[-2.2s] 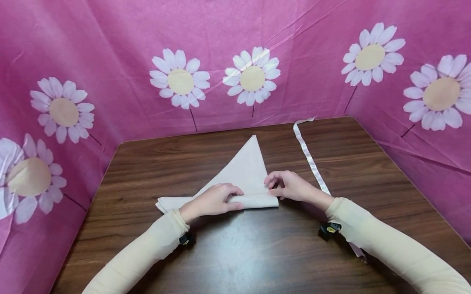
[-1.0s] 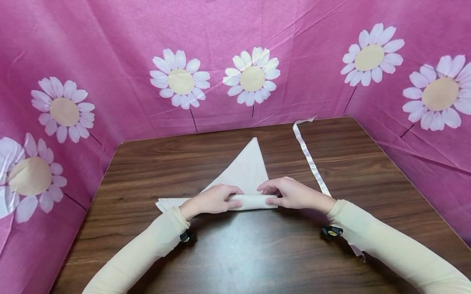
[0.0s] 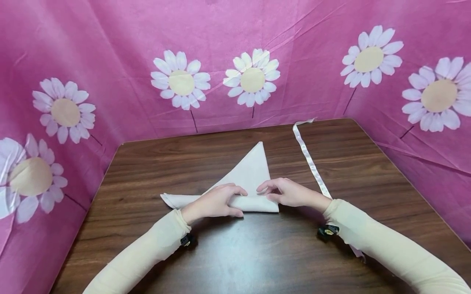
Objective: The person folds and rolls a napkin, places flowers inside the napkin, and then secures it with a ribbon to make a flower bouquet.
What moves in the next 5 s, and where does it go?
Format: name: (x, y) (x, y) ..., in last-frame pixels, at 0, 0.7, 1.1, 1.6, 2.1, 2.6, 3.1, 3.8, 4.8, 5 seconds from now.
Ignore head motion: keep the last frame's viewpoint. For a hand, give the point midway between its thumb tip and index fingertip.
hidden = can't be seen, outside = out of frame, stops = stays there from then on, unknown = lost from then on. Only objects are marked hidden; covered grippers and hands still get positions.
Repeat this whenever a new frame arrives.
white cloth napkin: (239, 188) (239, 188) (238, 189) (237, 190) (237, 190) (236, 194) (235, 197) stops
right hand: (267, 195) (269, 197) (269, 196) (270, 204) (268, 201) (265, 195) (266, 197) (267, 199) (266, 206) (267, 207)

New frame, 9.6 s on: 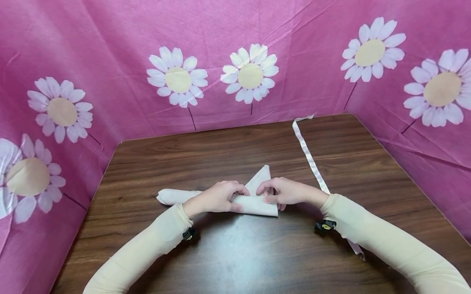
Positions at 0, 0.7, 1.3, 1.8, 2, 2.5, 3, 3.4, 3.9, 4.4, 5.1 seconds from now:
right hand: (266, 201) (270, 205) (271, 203) (270, 197) (270, 196) (269, 192) (268, 190) (268, 190) (268, 191) (269, 200) (269, 194)

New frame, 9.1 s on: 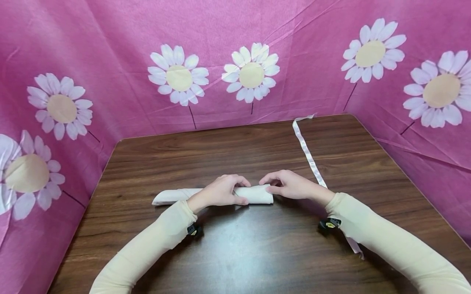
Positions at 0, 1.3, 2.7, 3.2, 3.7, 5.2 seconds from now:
white cloth napkin: (218, 196) (218, 195) (218, 196) (218, 196) (218, 196) (229, 183)
left hand: (254, 197) (251, 198) (244, 189) (206, 208) (199, 210) (221, 183)
right hand: (268, 189) (264, 197) (257, 188) (240, 187) (233, 192) (243, 183)

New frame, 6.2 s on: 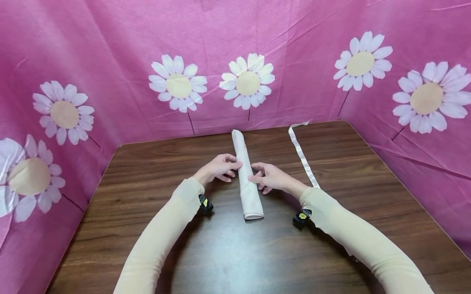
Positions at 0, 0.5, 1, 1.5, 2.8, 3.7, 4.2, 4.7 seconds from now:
white satin ribbon: (316, 185) (316, 185) (316, 185) (316, 185) (316, 185) (319, 191) (318, 193) (306, 191)
right hand: (254, 172) (252, 180) (253, 184) (253, 183) (322, 190) (328, 201) (325, 203) (313, 200)

